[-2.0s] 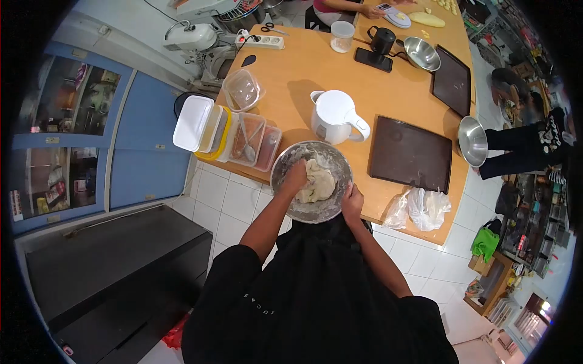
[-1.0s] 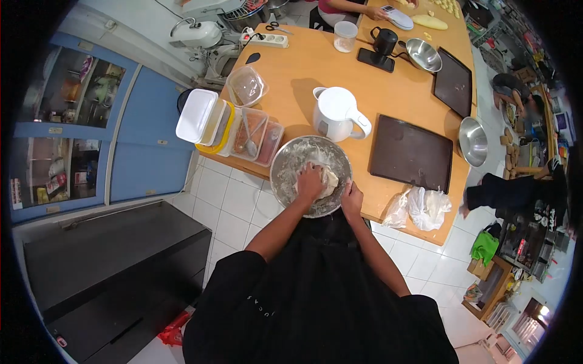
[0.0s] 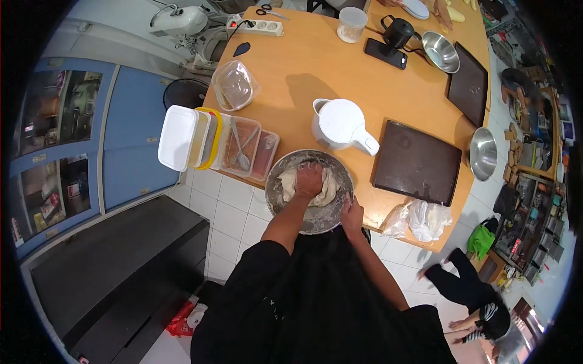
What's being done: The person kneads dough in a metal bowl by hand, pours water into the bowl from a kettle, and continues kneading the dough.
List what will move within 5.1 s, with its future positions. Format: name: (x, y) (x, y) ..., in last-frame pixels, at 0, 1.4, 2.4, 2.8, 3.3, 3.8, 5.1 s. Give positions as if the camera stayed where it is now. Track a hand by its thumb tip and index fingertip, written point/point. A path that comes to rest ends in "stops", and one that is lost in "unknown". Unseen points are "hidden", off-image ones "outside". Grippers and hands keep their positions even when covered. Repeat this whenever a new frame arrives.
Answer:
lump of pale dough: (308, 185) (317, 188) (327, 195) (323, 194) (319, 190) (317, 184) (324, 196)
floury metal mixing bowl: (310, 191) (314, 195) (318, 188) (319, 190) (318, 190) (318, 191) (322, 199)
left hand: (319, 174)/(317, 168) (310, 192)/(305, 174) (326, 197)/(322, 188) (335, 187)/(330, 178) (337, 185)/(333, 174) (334, 184)/(335, 170) (315, 189)/(312, 179)
right hand: (347, 196)/(347, 197) (349, 205)/(348, 205) (351, 202)/(350, 202) (355, 200)/(351, 203) (352, 199)/(351, 203) (352, 200)/(353, 202) (359, 199)/(361, 195)

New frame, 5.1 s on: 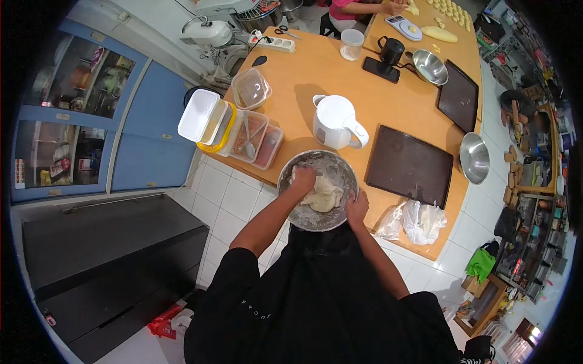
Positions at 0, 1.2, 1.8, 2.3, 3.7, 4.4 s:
left hand: (312, 185)/(310, 176) (336, 187)/(334, 179) (338, 191)/(335, 185) (335, 193)/(333, 180) (316, 183)/(316, 178) (327, 189)/(324, 181)

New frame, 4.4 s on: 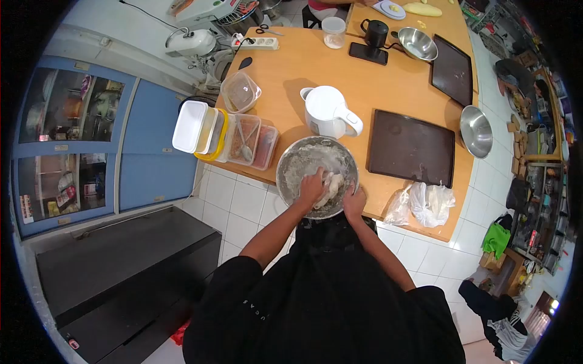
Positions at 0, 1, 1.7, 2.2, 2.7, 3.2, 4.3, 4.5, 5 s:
lump of pale dough: (325, 187) (318, 177) (317, 174) (316, 174) (315, 179) (306, 185) (309, 184) (312, 186) (323, 180)
left hand: (328, 181)/(324, 174) (336, 179)/(335, 169) (329, 176)/(330, 162) (335, 173)/(327, 149) (333, 183)/(330, 170) (311, 194)/(315, 181) (319, 180)/(311, 166) (318, 176)/(311, 166) (328, 171)/(327, 165)

